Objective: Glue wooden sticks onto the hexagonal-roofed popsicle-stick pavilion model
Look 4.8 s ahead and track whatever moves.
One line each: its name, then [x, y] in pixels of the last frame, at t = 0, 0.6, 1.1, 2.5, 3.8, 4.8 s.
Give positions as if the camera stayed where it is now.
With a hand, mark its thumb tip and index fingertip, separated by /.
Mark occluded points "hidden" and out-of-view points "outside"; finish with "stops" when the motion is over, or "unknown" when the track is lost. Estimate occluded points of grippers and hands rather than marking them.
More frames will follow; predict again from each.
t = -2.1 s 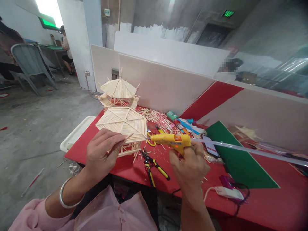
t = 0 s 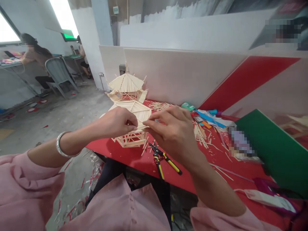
thin wooden stick: [139, 127] [132, 127] [130, 130] [137, 131] [130, 130] [130, 131]
left hand: [131, 126]/[135, 130] [129, 122]/[130, 126] [122, 136]/[128, 130] [126, 132]/[131, 132] [121, 133]/[121, 125] [123, 139]/[124, 130]
right hand: [147, 125]/[146, 125] [140, 124]/[142, 127] [138, 126]/[139, 125] [142, 136]/[139, 138] [137, 129]/[138, 138] [134, 128]/[133, 136]

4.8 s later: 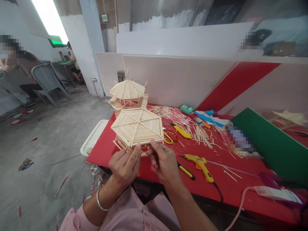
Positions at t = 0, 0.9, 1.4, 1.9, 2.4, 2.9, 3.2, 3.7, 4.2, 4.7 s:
left hand: [138, 153]/[141, 144] [144, 146]/[146, 150] [142, 145]/[142, 154] [145, 145]/[144, 155] [143, 145]/[143, 156] [141, 146]/[143, 154] [140, 145]/[143, 153] [143, 147]/[143, 156] [146, 145]/[143, 152] [147, 146]/[144, 155]
right hand: [151, 140]/[149, 148] [151, 140]/[150, 149] [150, 143]/[149, 150] [150, 143]/[150, 152] [150, 143]/[150, 152] [150, 141]/[149, 150] [151, 141]/[150, 150] [155, 144]/[150, 154] [161, 154]/[154, 154] [172, 148]/[171, 140]

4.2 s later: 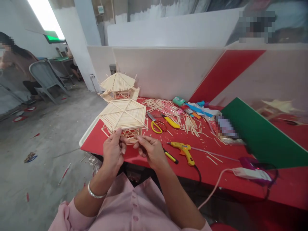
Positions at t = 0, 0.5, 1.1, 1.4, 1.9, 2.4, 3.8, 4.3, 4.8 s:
thin wooden stick: hidden hidden hidden hidden hidden hidden [166, 153] [136, 139] [129, 129]
left hand: [123, 128]/[123, 136] [124, 129]/[124, 138] [123, 128]/[124, 136] [124, 128]/[124, 137] [127, 139]/[129, 145] [152, 153]/[152, 142] [158, 161]/[163, 158] [124, 146]/[130, 143] [110, 132]/[114, 125]
right hand: [138, 136]/[134, 138] [149, 131]/[149, 124] [141, 126]/[140, 126] [140, 126]/[139, 126] [154, 139]/[152, 138] [152, 121]/[154, 119] [170, 166]/[167, 167] [146, 137]/[144, 132] [148, 128]/[146, 130]

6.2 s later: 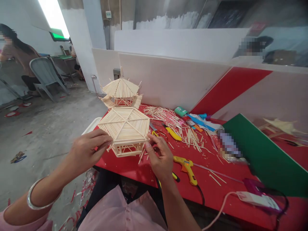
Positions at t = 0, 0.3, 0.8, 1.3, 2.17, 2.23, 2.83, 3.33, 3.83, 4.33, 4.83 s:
black and yellow pliers: [172, 175] [172, 175] [172, 175] [172, 175] [172, 175] [172, 175] [172, 175] [172, 175] [178, 171] [192, 184] [189, 175]
thin wooden stick: [130, 141] [130, 141] [130, 141] [129, 141] [130, 141] [130, 142] [131, 143] [177, 183] [165, 161] [166, 157] [165, 160]
left hand: [108, 142]/[113, 143] [108, 142]/[113, 143] [108, 142]/[114, 144] [109, 141]/[114, 144] [111, 141]/[114, 144] [111, 142]/[114, 144] [110, 141]/[114, 144] [158, 182]/[161, 186] [166, 163]/[162, 163] [167, 159]/[163, 161] [166, 161]/[165, 162]
right hand: [148, 143]/[146, 135] [147, 143]/[145, 136] [147, 143]/[144, 136] [146, 144]/[143, 138] [145, 144]/[143, 137] [145, 144]/[143, 137] [146, 145]/[145, 135] [166, 173]/[168, 166] [168, 178]/[168, 173] [181, 212]/[171, 196] [179, 196]/[171, 173]

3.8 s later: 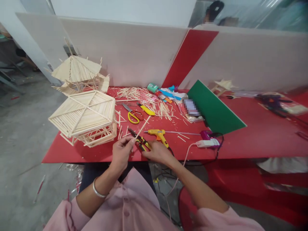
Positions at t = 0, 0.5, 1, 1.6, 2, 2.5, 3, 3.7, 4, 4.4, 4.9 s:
black and yellow pliers: [141, 142] [151, 150] [148, 143] [149, 146] [147, 147] [148, 142] [149, 135] [134, 141] [120, 146] stops
thin wooden stick: [136, 137] [138, 133] [137, 136] [137, 139] [134, 141] [134, 135] [120, 126] [119, 146] [127, 143] [125, 140] [126, 153]
left hand: [136, 138]/[134, 140] [138, 134]/[136, 137] [138, 137]/[138, 138] [139, 141]/[136, 150] [139, 141]/[135, 149] [140, 132]/[140, 135] [131, 121]/[128, 115] [122, 148]/[122, 149] [126, 143]/[131, 142] [125, 140]/[127, 141] [128, 142]/[128, 145]
right hand: [144, 150]/[145, 146] [155, 173]/[146, 164] [154, 161]/[145, 146] [155, 164]/[146, 149] [155, 165]/[146, 151] unknown

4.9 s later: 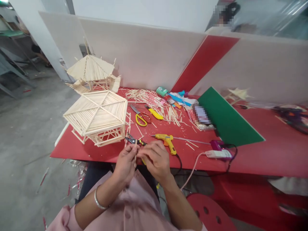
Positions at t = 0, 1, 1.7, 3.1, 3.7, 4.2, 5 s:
thin wooden stick: [136, 157] [126, 161] [92, 133] [111, 134] [112, 137] [112, 139] [115, 138]
left hand: [139, 146]/[137, 148] [123, 162]/[125, 163] [90, 133]/[97, 137] [98, 133]/[100, 137] [99, 137]/[101, 140] [98, 138]/[102, 142] [99, 138]/[99, 143]
right hand: [140, 153]/[137, 154] [133, 163]/[133, 155] [160, 137]/[157, 132] [130, 140]/[129, 129] [123, 135]/[123, 133] [122, 137]/[122, 135] [123, 137]/[121, 129]

